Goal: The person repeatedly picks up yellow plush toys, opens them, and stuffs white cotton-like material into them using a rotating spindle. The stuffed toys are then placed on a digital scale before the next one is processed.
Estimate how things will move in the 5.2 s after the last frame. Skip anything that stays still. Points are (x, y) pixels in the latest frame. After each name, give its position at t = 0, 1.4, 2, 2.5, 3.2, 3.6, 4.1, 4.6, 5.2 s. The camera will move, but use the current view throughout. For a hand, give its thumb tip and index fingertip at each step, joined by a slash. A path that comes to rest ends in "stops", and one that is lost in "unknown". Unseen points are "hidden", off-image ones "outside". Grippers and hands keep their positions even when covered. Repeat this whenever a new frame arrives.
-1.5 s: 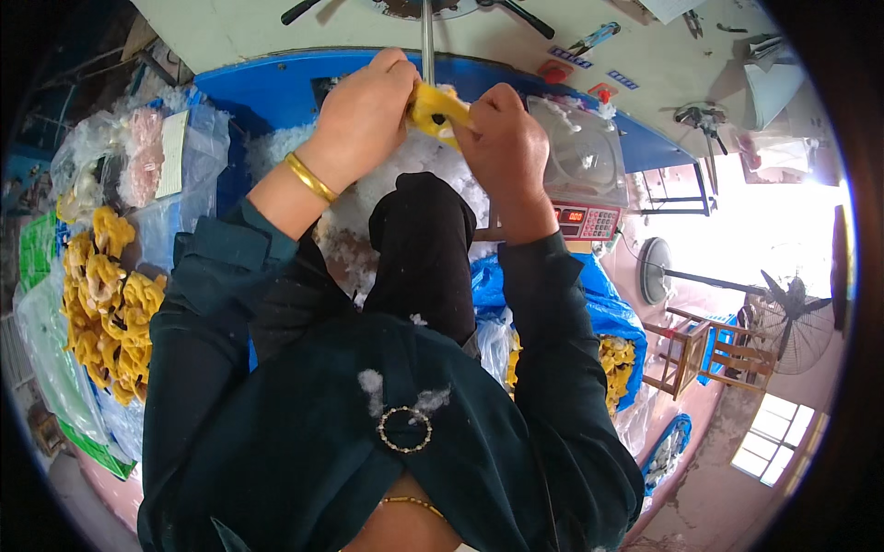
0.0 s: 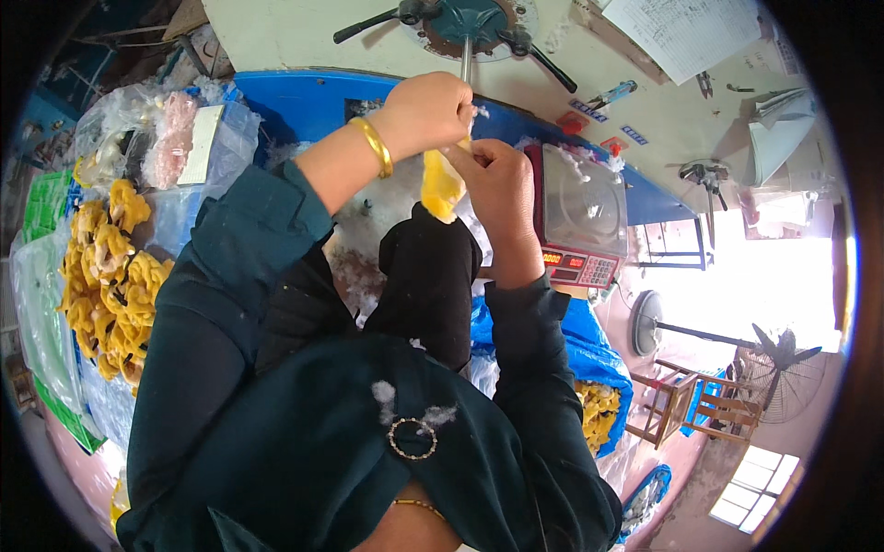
yellow plush toy: (443, 177) (463, 122) (445, 157) (448, 131) (448, 113) (452, 96) (445, 98) (446, 111) (458, 125)
left hand: (473, 113)/(453, 117) (475, 168)/(437, 146) (429, 194)/(414, 169) (447, 137)/(443, 178) (440, 154)/(433, 151) (480, 111)/(480, 122) (458, 103)/(455, 105) (438, 101)/(444, 96) (475, 116)/(483, 120)
right hand: (447, 157)/(470, 167) (489, 83)/(470, 87) (490, 142)/(473, 144) (473, 101)/(445, 98) (447, 97)/(445, 88) (468, 58)/(463, 61) (473, 63)/(467, 75) (479, 83)/(465, 84) (452, 79)/(438, 82)

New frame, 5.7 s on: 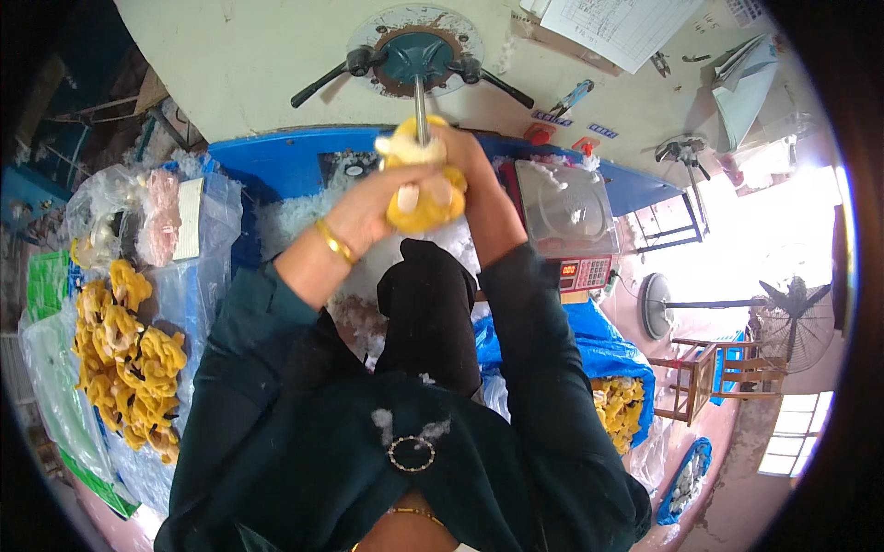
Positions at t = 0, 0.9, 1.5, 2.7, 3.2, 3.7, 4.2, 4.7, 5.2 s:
yellow plush toy: (421, 174) (546, 218) (561, 228) hidden hidden hidden hidden hidden hidden
yellow plush toy: hidden hidden hidden (112, 314) (318, 329) (398, 317) (405, 274) (437, 196) (423, 197)
left hand: (433, 162)/(445, 164) (369, 238)/(392, 258) (359, 277)/(371, 288) (110, 320)/(100, 311) (338, 307)/(342, 276) (381, 279)/(396, 268) (397, 283)/(400, 268) (404, 178)/(407, 169) (436, 168)/(411, 180)
right hand: (415, 129)/(402, 134) (580, 212)/(577, 218) (584, 265)/(607, 243) (567, 302)/(566, 294) (337, 320)/(323, 308) (390, 272)/(395, 265) (436, 261)/(436, 252) (456, 196)/(468, 192) (424, 210)/(446, 205)

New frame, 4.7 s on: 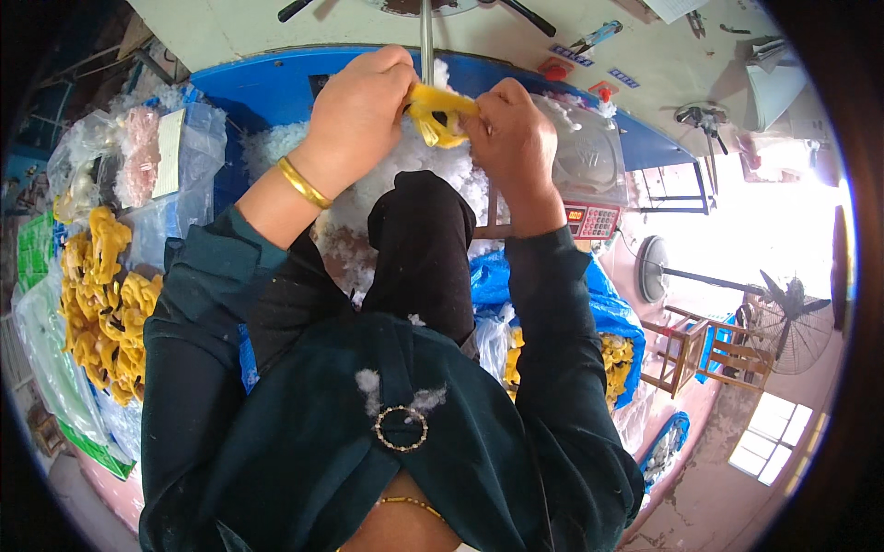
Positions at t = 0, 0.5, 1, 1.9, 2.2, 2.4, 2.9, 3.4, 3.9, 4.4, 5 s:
yellow plush toy: (439, 115) (423, 117) (416, 128) (426, 111) (429, 94) (431, 87) (411, 117) (418, 108) (422, 65) (418, 66) (409, 69)
left hand: (402, 93)/(406, 82) (440, 84)/(410, 96) (439, 59)/(415, 65) (446, 85)/(404, 106) (443, 98)/(394, 114) (445, 122)/(406, 103) (405, 154)/(379, 136) (407, 125)/(397, 145) (416, 106)/(407, 105) (434, 90)/(439, 111) (414, 79)/(416, 86)
right hand: (462, 117)/(475, 113) (423, 131)/(449, 127) (413, 119)/(442, 122) (414, 134)/(444, 136) (458, 64)/(442, 84) (456, 27)/(439, 53) (463, 84)/(440, 99) (446, 65)/(413, 69) (415, 34)/(407, 33) (437, 28)/(434, 34) (443, 32)/(434, 44)

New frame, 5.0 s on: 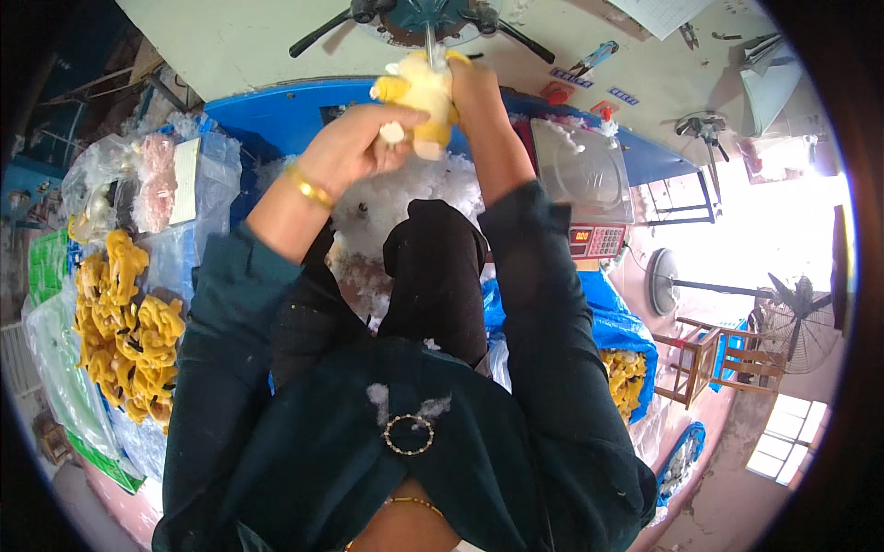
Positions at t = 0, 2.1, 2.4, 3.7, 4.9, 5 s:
yellow plush toy: (417, 103) (420, 173) (520, 174) (416, 264) hidden hidden
yellow plush toy: hidden hidden hidden hidden (188, 257) (245, 239)
left hand: (423, 115)/(425, 121) (432, 157)/(447, 152) (378, 199)/(402, 203) (407, 242)/(415, 214) (186, 278)/(180, 262) (236, 269)/(228, 249)
right hand: (448, 65)/(439, 76) (447, 115)/(435, 125) (558, 166)/(552, 166) (450, 245)/(445, 239) (447, 240)/(441, 225) (386, 238)/(374, 227)

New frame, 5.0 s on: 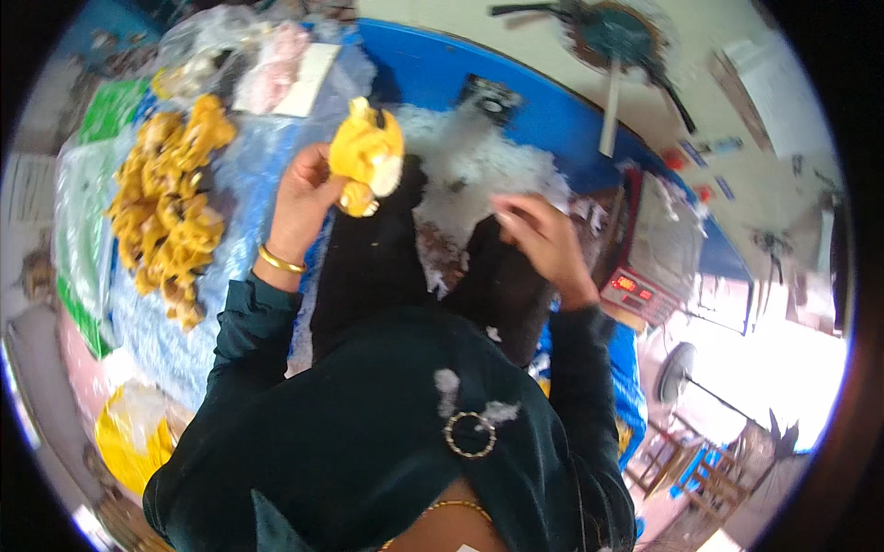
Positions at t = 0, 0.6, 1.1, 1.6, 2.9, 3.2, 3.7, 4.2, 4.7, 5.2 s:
yellow plush toy: (366, 156) (491, 250) (521, 248) (596, 167) (563, 181) (587, 173) (588, 154) (589, 141) (565, 163) (575, 150)
left hand: (342, 181)/(344, 157) (495, 197)/(488, 215) (513, 243)/(523, 229) (568, 141)/(583, 135) (601, 132)/(580, 127) (602, 149)/(580, 134) (611, 145)/(571, 142) (590, 175)/(577, 142) (549, 198)/(542, 171) (591, 157)/(566, 179)
right hand: (508, 216)/(498, 202) (514, 259)/(503, 228) (540, 257)/(542, 241) (611, 174)/(620, 168) (579, 161)/(590, 166) (597, 168)/(597, 154) (568, 150)/(589, 165) (620, 104)/(605, 113) (590, 160)/(583, 160) (598, 120)/(573, 115)

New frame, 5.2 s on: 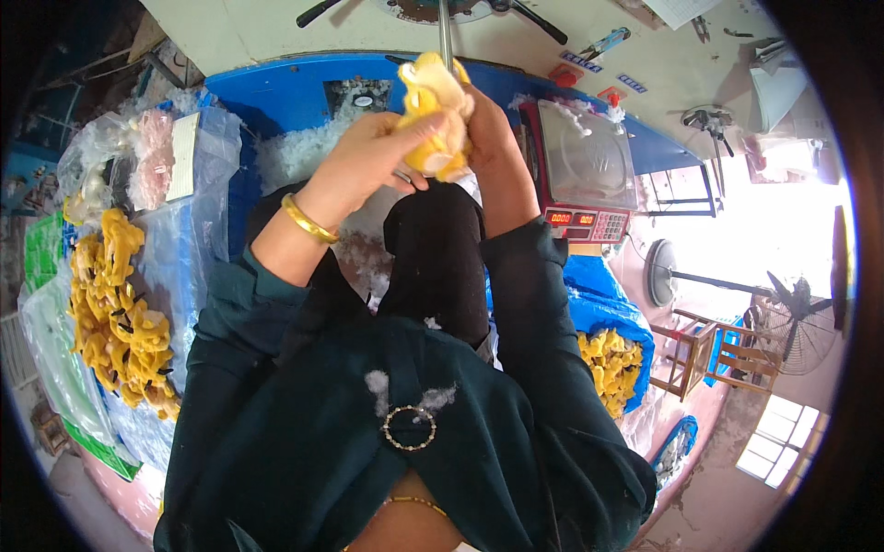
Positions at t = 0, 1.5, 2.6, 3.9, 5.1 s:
yellow plush toy: (434, 117) (432, 73) (428, 121) (436, 130) (586, 174)
left hand: (441, 120)/(432, 152) (442, 83)/(439, 81) (426, 119)/(432, 113) (454, 102)/(467, 103) (350, 220)/(362, 226)
right hand: (452, 75)/(425, 81) (446, 30)/(440, 42) (463, 73)/(441, 76) (468, 69)/(434, 70) (601, 195)/(620, 169)

